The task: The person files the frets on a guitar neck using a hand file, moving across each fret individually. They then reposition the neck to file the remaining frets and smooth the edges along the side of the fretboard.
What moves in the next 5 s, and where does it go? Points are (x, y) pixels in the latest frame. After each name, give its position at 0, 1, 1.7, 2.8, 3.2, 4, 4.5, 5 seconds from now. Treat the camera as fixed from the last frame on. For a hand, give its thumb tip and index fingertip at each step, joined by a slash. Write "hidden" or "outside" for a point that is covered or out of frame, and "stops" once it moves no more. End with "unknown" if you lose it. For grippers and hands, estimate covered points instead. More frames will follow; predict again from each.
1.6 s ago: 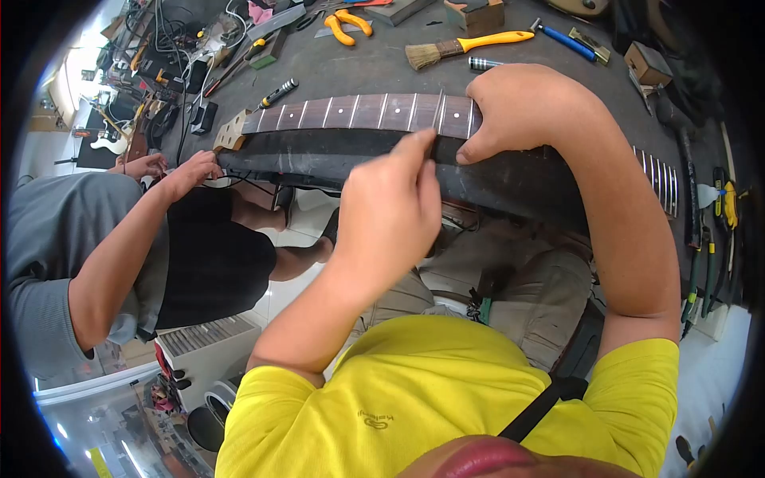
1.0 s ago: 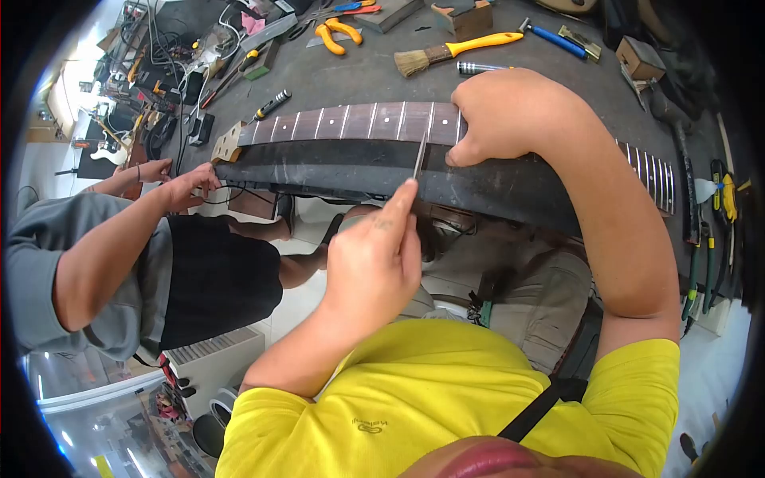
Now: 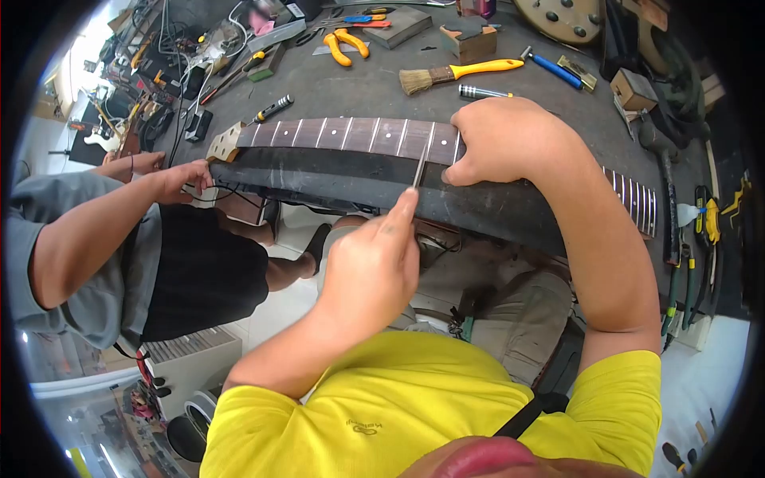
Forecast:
thin metal hand file: (420, 170) (391, 172) (407, 135) (409, 120) (412, 113) (432, 159) (435, 141) (428, 178)
left hand: (405, 227)/(409, 191) (377, 232)/(379, 194) (397, 171)/(404, 138) (399, 157)/(406, 127) (402, 145)/(408, 120) (422, 213)/(430, 178) (426, 191)/(427, 152) (414, 228)/(423, 192)

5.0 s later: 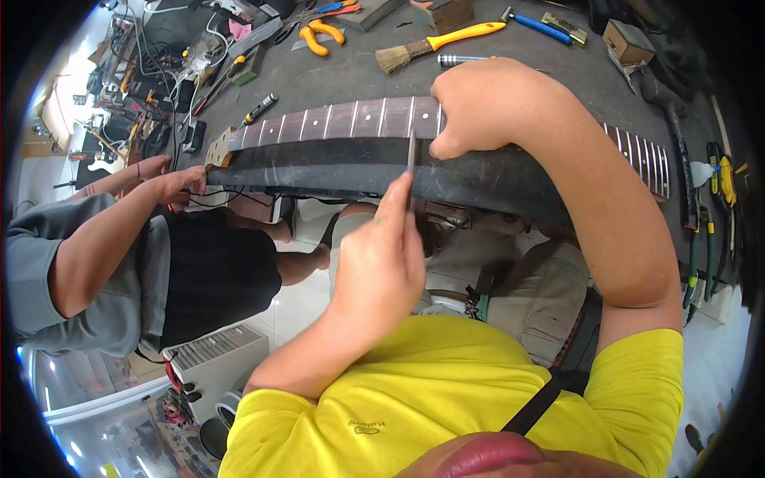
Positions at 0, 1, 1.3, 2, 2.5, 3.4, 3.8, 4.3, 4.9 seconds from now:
thin metal hand file: (411, 155) (413, 130) (414, 126) (415, 118) (413, 143) (414, 114) (394, 161) (430, 145) (433, 120)
left hand: (403, 209)/(407, 170) (410, 183)/(412, 150) (411, 181)/(409, 148) (406, 168)/(412, 134) (403, 194)/(410, 155) (411, 159)/(415, 129) (384, 220)/(386, 181) (422, 208)/(420, 167) (429, 178)/(430, 142)
right hand: (454, 143)/(471, 112) (451, 144)/(471, 113) (451, 148)/(471, 115) (452, 145)/(468, 114) (452, 142)/(470, 114) (453, 147)/(472, 118) (452, 145)/(470, 113) (480, 159)/(503, 114) (483, 144)/(495, 118)

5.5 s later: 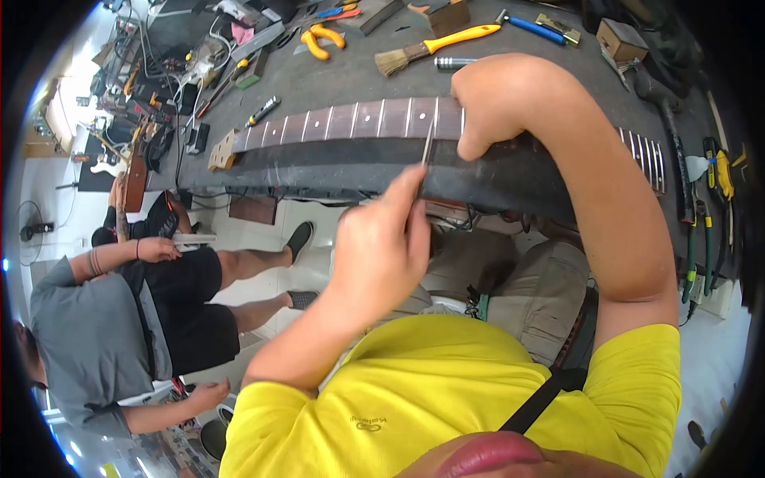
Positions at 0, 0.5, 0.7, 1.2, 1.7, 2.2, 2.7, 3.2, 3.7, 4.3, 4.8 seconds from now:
thin metal hand file: (427, 147) (432, 98) (428, 138) (432, 101) (428, 136) (431, 101) (429, 120) (425, 160) (426, 173) (454, 158) (461, 114)
left hand: (414, 203)/(421, 162) (425, 149)/(427, 117) (421, 197)/(424, 162) (421, 153)/(430, 123) (418, 188)/(425, 159) (420, 155)/(429, 127) (418, 177)/(428, 143) (416, 212)/(427, 178) (410, 231)/(417, 198) (445, 218)/(450, 187) (452, 164)/(458, 137)
right hand: (484, 144)/(491, 116) (485, 146)/(491, 118) (487, 144)/(494, 116) (487, 145)/(493, 118) (485, 145)/(495, 119) (482, 143)/(495, 121) (484, 144)/(492, 118) (485, 145)/(498, 120) (479, 153)/(497, 108) (493, 151)/(508, 115) (489, 150)/(505, 118)

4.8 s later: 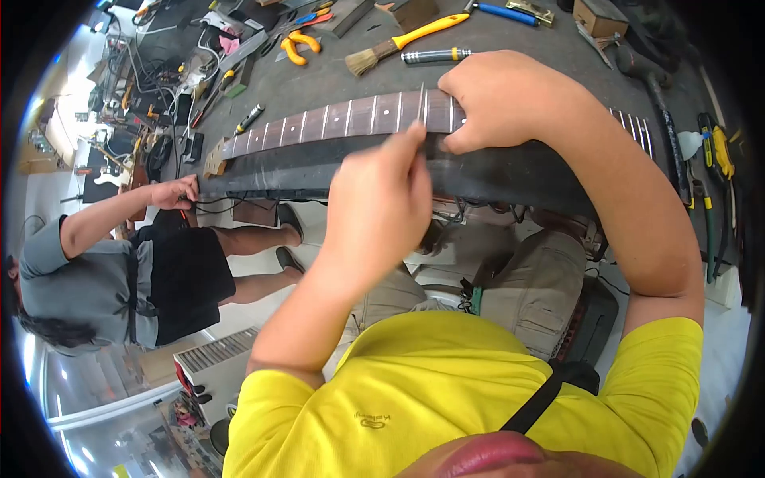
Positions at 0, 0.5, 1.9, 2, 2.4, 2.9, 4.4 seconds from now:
thin metal hand file: (421, 106) (421, 96) (417, 106) (417, 129) (416, 124) (419, 86) (402, 158)
left hand: (414, 157)/(419, 129) (415, 142)/(419, 116) (410, 155)/(415, 129) (407, 182)/(411, 157) (406, 180)/(414, 148) (417, 134)/(418, 111) (386, 220)/(395, 182)

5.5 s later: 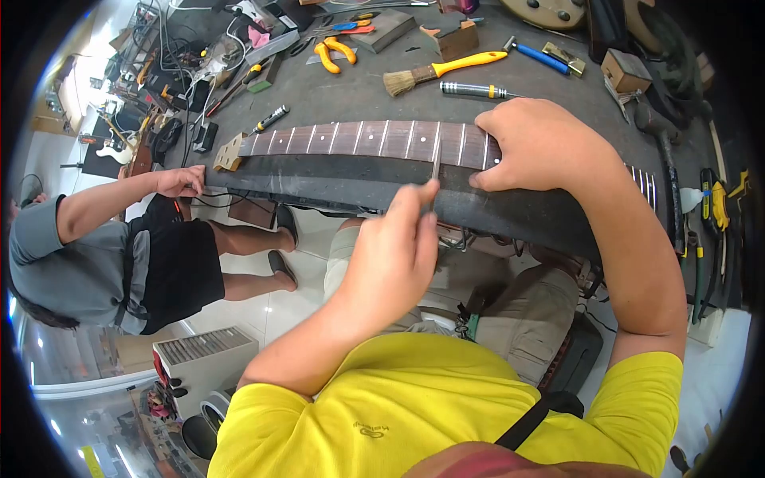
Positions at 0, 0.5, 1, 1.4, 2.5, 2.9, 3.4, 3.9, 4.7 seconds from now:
thin metal hand file: (436, 164) (442, 120) (437, 150) (444, 112) (467, 136) (469, 124) (463, 172) (466, 153) (466, 156)
left hand: (427, 213)/(433, 186) (437, 155)/(440, 132) (427, 199)/(434, 171) (444, 162)/(447, 136) (465, 179)/(464, 156) (464, 164)/(466, 140) (455, 225)/(457, 195) (460, 209)/(460, 178) (460, 212)/(461, 181)
right hand: (486, 172)/(502, 143) (489, 176)/(507, 149) (488, 175)/(505, 146) (488, 181)/(512, 145) (506, 183)/(534, 154) stops

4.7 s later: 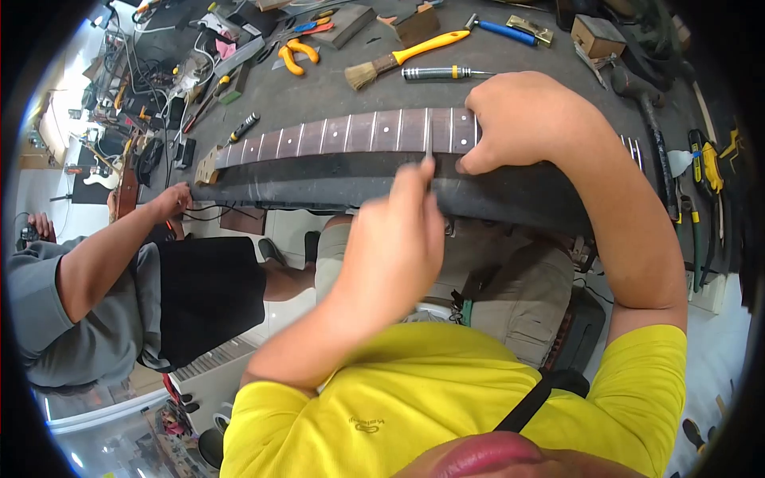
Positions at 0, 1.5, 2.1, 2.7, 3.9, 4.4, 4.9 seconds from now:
thin metal hand file: (429, 141) (448, 136) (427, 154) (428, 155) (428, 153) (440, 150) (446, 123)
left hand: (430, 199)/(427, 167) (441, 195)/(444, 151) (422, 208)/(422, 177) (424, 210)/(422, 180) (427, 205)/(424, 185) (437, 203)/(435, 179) (444, 181)/(443, 159)

